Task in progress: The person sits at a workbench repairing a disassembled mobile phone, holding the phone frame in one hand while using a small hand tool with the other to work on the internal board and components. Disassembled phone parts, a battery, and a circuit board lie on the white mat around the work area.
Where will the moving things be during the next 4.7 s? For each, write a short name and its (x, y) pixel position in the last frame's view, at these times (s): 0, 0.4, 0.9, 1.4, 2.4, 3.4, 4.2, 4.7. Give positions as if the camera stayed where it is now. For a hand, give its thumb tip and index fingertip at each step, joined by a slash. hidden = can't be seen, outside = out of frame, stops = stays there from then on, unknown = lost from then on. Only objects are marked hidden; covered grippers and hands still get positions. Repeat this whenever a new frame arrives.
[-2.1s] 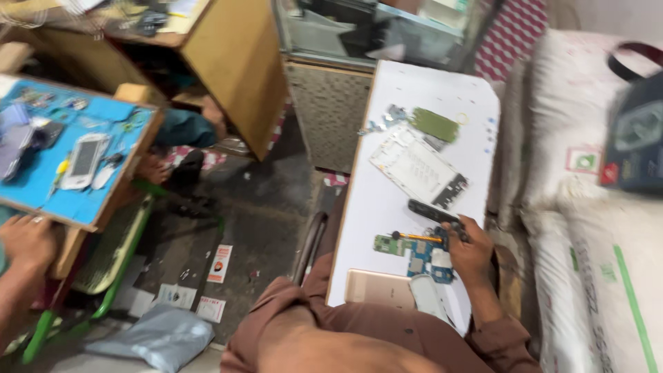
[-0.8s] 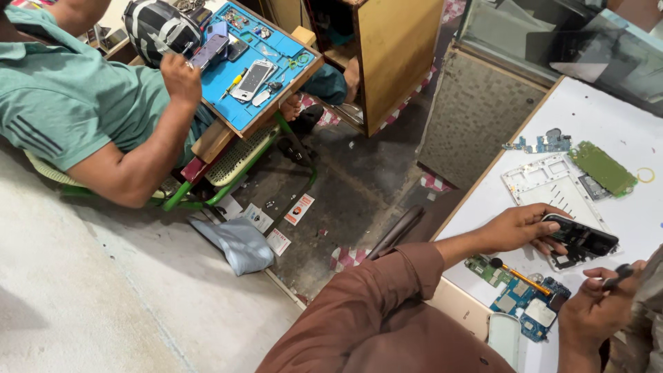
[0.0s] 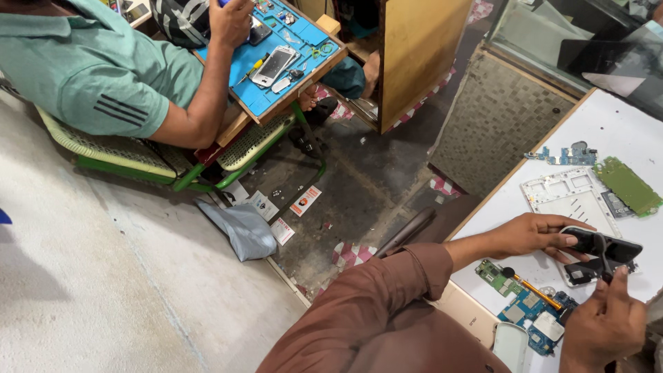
white keypad phone: (601, 245) (601, 245) (600, 257) (597, 246) (593, 241) (567, 247) (593, 239) (592, 243)
small black cleaning brush: (606, 265) (588, 265) (595, 268) (607, 266) (580, 264) (559, 273) (602, 287) (612, 290)
left hand: (579, 240)/(597, 231) (575, 242)/(598, 228) (576, 251)/(595, 238) (571, 250)/(591, 241) (566, 244)/(567, 239) (542, 242)/(557, 230) (569, 242)/(591, 223) (570, 244)/(593, 226)
right hand: (599, 285)/(615, 272) (589, 283)/(602, 271) (595, 287)/(605, 276) (596, 288)/(604, 276) (581, 281)/(589, 272) (557, 281)/(567, 271) (594, 292)/(603, 284) (594, 298)/(603, 289)

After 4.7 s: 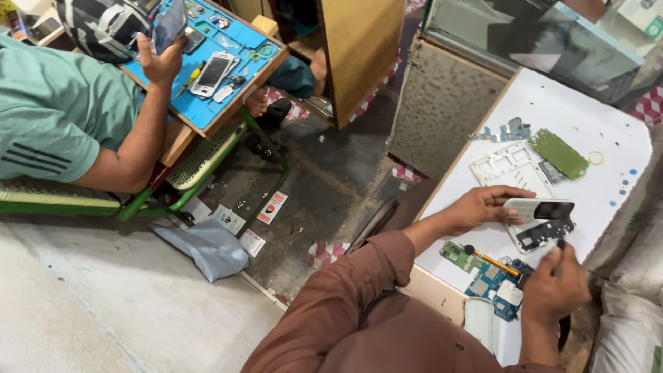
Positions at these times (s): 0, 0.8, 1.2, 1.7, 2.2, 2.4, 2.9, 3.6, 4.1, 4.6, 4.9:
white keypad phone: (539, 208) (505, 212) (497, 202) (500, 212) (501, 215) (503, 212) (512, 201) (516, 204) (506, 224) stops
small black cleaning brush: (560, 248) (530, 249) (527, 246) (535, 245) (508, 238) (510, 233) (535, 231) (527, 235) (531, 237) (521, 237) (522, 237)
left hand: (520, 212)/(537, 193) (484, 209)/(498, 198) (475, 198)/(485, 186) (479, 215)/(497, 196) (494, 221)/(511, 205) (501, 218)/(514, 201) (503, 214)/(522, 189) (503, 215)/(524, 190) (502, 226)/(526, 208) (500, 220)/(525, 200) (500, 220)/(525, 199)
right hand: (547, 257)/(553, 248) (521, 253)/(531, 242) (523, 252)/(533, 241) (531, 253)/(542, 244) (511, 247)/(522, 237) (516, 246)/(525, 234) (530, 243)/(541, 232) (525, 245)/(534, 233) (528, 246)/(538, 234) (515, 246)/(526, 233) (516, 246)/(526, 234)

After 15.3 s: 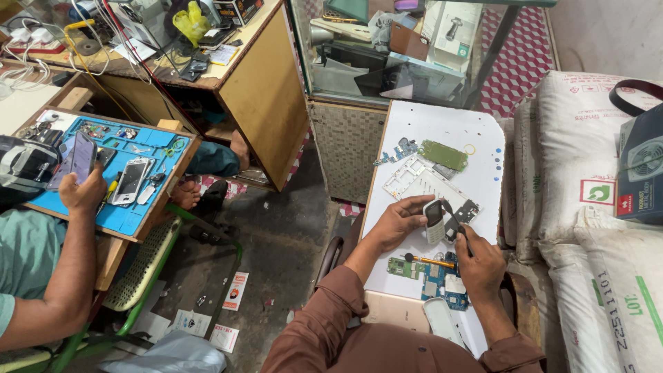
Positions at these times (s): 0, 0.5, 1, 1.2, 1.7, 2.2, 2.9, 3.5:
small black cleaning brush: (458, 227) (456, 232) (456, 230) (456, 229) (450, 231) (451, 232) (452, 231) (436, 259)
left hand: (427, 221)/(434, 198) (428, 221)/(434, 200) (426, 221)/(434, 200) (427, 222)/(434, 200) (422, 224)/(428, 201) (423, 221)/(430, 200) (424, 219)/(431, 198) (412, 227)/(418, 204)
right hand: (458, 237)/(463, 224) (453, 240)/(456, 227) (454, 240)/(458, 228) (453, 239)/(458, 228) (449, 241)/(453, 229) (451, 241)/(454, 229) (451, 241)/(454, 229) (422, 263)/(443, 227)

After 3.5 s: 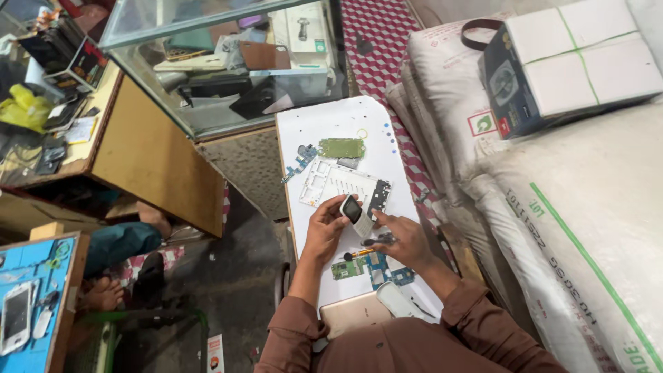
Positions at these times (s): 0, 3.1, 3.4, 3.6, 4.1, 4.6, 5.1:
white keypad phone: (357, 217) (374, 221) (374, 217) (372, 216) (364, 219) (361, 196) (358, 190)
small black cleaning brush: (379, 240) (378, 244) (379, 236) (381, 233) (381, 230) (389, 210) (371, 212)
right hand: (369, 250)/(373, 210) (375, 246)/(385, 216) (374, 242)/(383, 210) (377, 239)/(380, 206) (376, 235)/(376, 203) (387, 221)/(389, 194) (387, 223)/(377, 208)

